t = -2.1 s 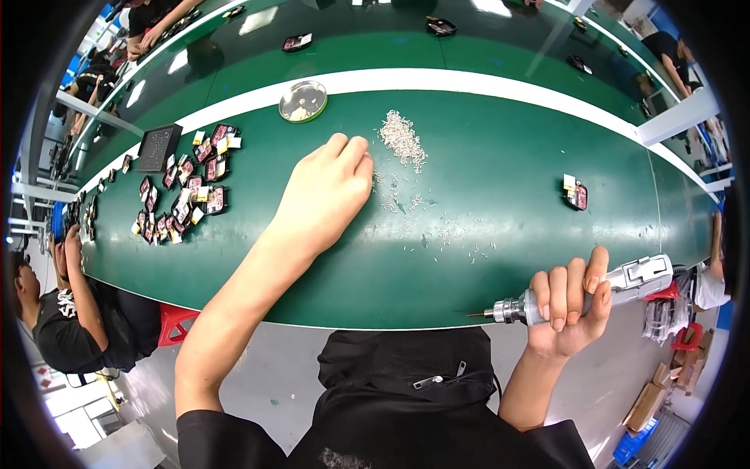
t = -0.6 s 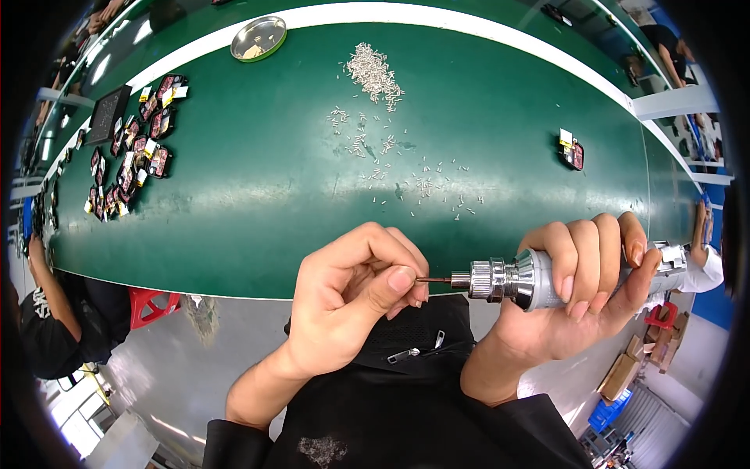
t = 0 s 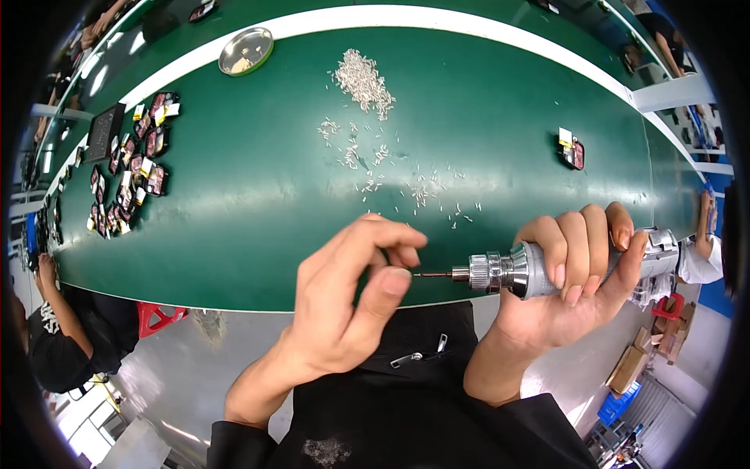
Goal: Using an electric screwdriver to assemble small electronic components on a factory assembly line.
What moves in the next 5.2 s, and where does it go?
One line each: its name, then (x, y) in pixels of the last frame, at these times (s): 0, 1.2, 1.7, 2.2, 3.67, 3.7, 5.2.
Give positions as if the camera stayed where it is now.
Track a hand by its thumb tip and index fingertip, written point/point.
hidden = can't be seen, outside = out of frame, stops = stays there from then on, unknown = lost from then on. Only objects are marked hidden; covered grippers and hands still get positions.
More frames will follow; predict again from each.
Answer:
silver electric screwdriver: (568, 265) (511, 273) (419, 329) (473, 316) (584, 275) (595, 273) (564, 284)
black electronic module with battery: (203, 11) (306, 259) (337, 286) (334, 283) (245, 230) (219, 214) (175, 202)
left hand: (399, 257)/(401, 235) (289, 275)/(311, 240) (328, 296)/(339, 264) (327, 309)/(338, 277) (269, 273)/(269, 235) (241, 253)/(229, 211) (392, 306)/(399, 303)
right hand: (644, 234)/(629, 244) (522, 255)/(512, 265) (375, 329)/(380, 327) (499, 332)/(467, 324) (644, 310)/(619, 268) (657, 299)/(637, 267) (644, 256)/(633, 252)

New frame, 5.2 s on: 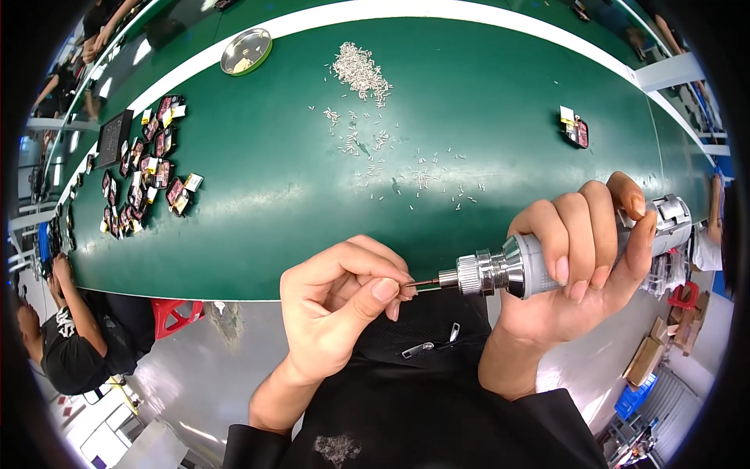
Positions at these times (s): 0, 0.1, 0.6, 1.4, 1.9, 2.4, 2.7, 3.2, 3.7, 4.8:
silver electric screwdriver: (571, 252) (568, 252) (563, 239) (564, 207) (581, 198) (583, 231) (530, 246) (430, 307) (463, 311) (424, 266)
black electronic module with battery: outside outside outside outside (196, 20) (202, 57) (309, 248) (365, 254) (373, 265) (388, 267)
left hand: (392, 284)/(399, 281) (392, 282)/(398, 278) (392, 272)/(400, 272) (409, 254)/(410, 225) (212, 22)/(185, 27) (209, 77)/(198, 50) (307, 275)/(309, 233) (345, 272)/(354, 245) (351, 299)/(358, 262) (354, 297)/(361, 265)
right hand: (654, 217)/(642, 210) (651, 216)/(639, 209) (645, 199)/(631, 191) (629, 172)/(613, 162) (606, 173)/(597, 176) (601, 202)/(593, 207) (554, 218)/(540, 218) (385, 307)/(388, 298) (464, 317)/(449, 312) (447, 282)/(437, 258)

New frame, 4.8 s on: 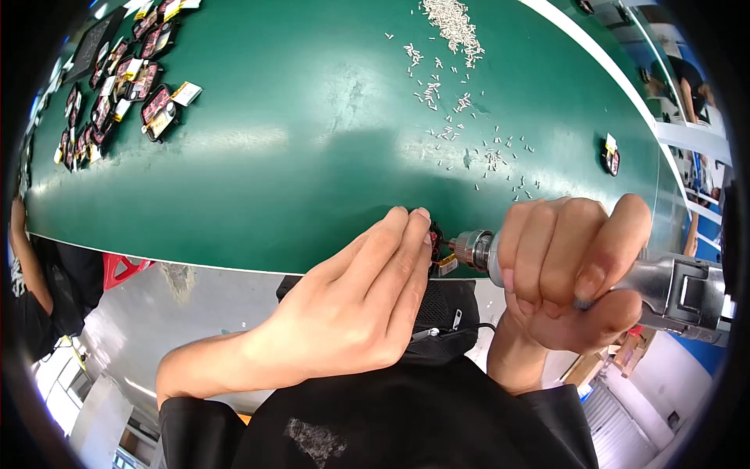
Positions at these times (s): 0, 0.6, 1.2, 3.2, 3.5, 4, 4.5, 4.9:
silver electric screwdriver: (598, 279) (650, 299) (583, 256) (623, 282) (616, 252) (602, 239) (603, 256) (588, 266)
black electronic module with battery: (436, 247) (333, 124) (180, 52) stops
black electronic module with battery: outside outside outside outside outside outside hidden (391, 243)
left hand: (385, 278)/(409, 242) (299, 166)/(329, 106) (363, 46)/(378, 23) (476, 289)/(486, 286) (474, 262)/(480, 244) unknown
right hand: (650, 305)/(597, 269) (680, 339)/(662, 305) (593, 247)/(574, 246) (680, 272)/(668, 273) (672, 239)/(662, 240) (631, 224)/(619, 227) (623, 238)/(612, 241) (614, 242)/(601, 249)

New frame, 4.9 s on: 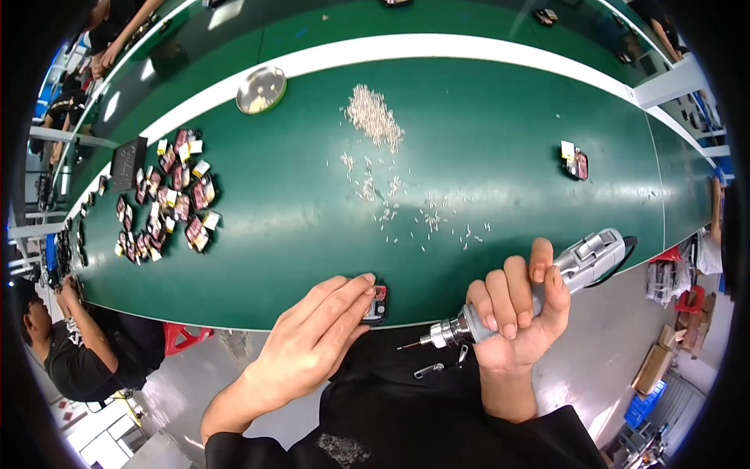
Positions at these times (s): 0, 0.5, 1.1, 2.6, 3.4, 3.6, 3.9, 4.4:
silver electric screwdriver: (530, 293) (489, 334) (465, 332) (509, 279) (484, 299) (496, 305) (530, 331) (523, 280)
black electronic module with battery: (375, 303) (389, 301) (396, 294) (416, 303) (413, 305) (414, 307) (409, 307) (215, 214)
left hand: (357, 326)/(368, 286) (382, 325)/(389, 290) (380, 302)/(389, 283) (383, 317)/(398, 295) (387, 330)/(397, 299) (385, 333)/(396, 300) (382, 327)/(392, 297) (317, 194)/(318, 163)
right hand: (556, 263)/(542, 274) (499, 314)/(489, 321) (448, 328)/(443, 335) (583, 248)/(523, 267) (467, 313)/(468, 287) (432, 340)/(449, 306) (472, 398)/(486, 354) (529, 268)/(521, 272)

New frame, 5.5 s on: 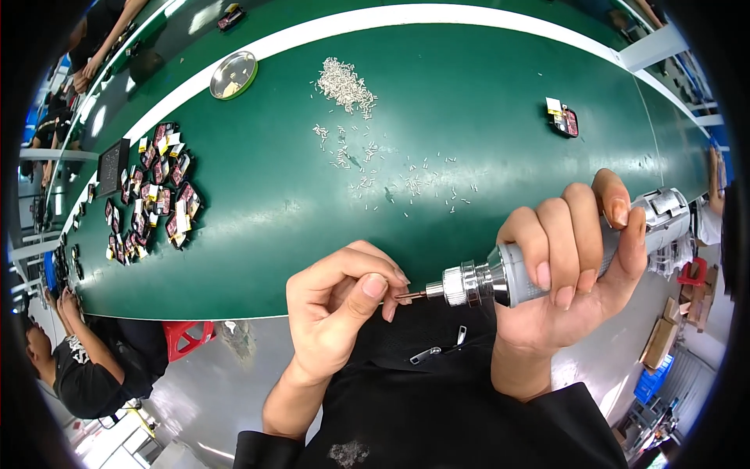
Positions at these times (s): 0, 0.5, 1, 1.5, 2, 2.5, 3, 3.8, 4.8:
silver electric screwdriver: (568, 254) (566, 256) (565, 247) (506, 238) (475, 250) (487, 255) (439, 310) (513, 260) (437, 266)
black electronic module with battery: (230, 16) (230, 16) (230, 16) (230, 16) (190, 25) (293, 206) (350, 254) (398, 293) (407, 290)
left hand: (378, 278)/(395, 278) (393, 286)/(413, 293) (417, 279)/(415, 273) (183, 94)/(178, 88) (204, 43)/(193, 33) (289, 244)/(290, 195) (341, 262)/(345, 239) (367, 323)/(376, 286) (370, 329)/(377, 287)
right hand: (640, 210)/(618, 220) (647, 212)/(627, 224) (639, 212)/(615, 223) (527, 208)/(510, 217) (452, 245)/(448, 247) (463, 264)/(461, 262) (409, 318)/(409, 316) (611, 239)/(544, 241) (442, 278)/(429, 253)

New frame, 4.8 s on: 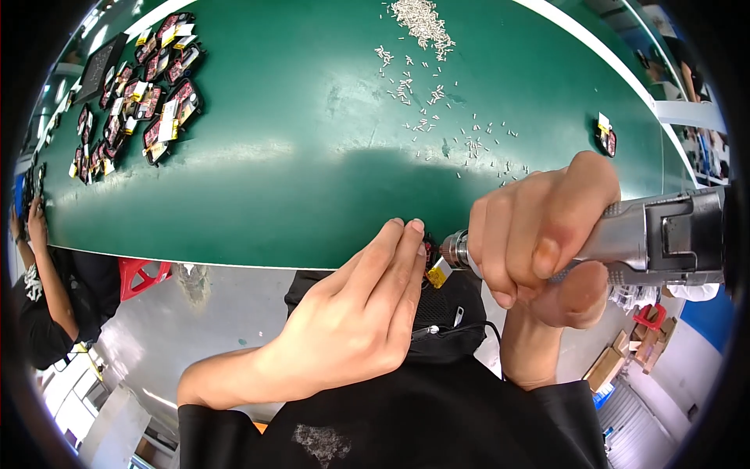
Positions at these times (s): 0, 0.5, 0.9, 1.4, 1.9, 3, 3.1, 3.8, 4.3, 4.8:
silver electric screwdriver: (586, 244) (624, 253) (586, 234) (580, 231) (580, 236) (621, 264) (620, 267) (605, 230) (531, 238) (542, 234)
black electronic module with battery: (430, 260) (416, 265) (166, 76) hidden hidden hidden hidden hidden hidden hidden
left hand: (383, 300)/(405, 251) (373, 280)/(399, 246) (223, 103)/(218, 50) (356, 57)/(370, 45) (291, 113)/(288, 109) (446, 272)/(445, 285) (447, 270)/(442, 277) (246, 28)/(256, 52) outside outside
right hand: (612, 258)/(559, 226) (596, 326)/(586, 276) (594, 235)/(574, 232) (575, 234)/(556, 237) (578, 237)/(560, 241) (689, 252)/(674, 251) (686, 254)/(670, 253) (636, 204)/(618, 208) (506, 232)/(498, 228) (518, 229)/(503, 234)

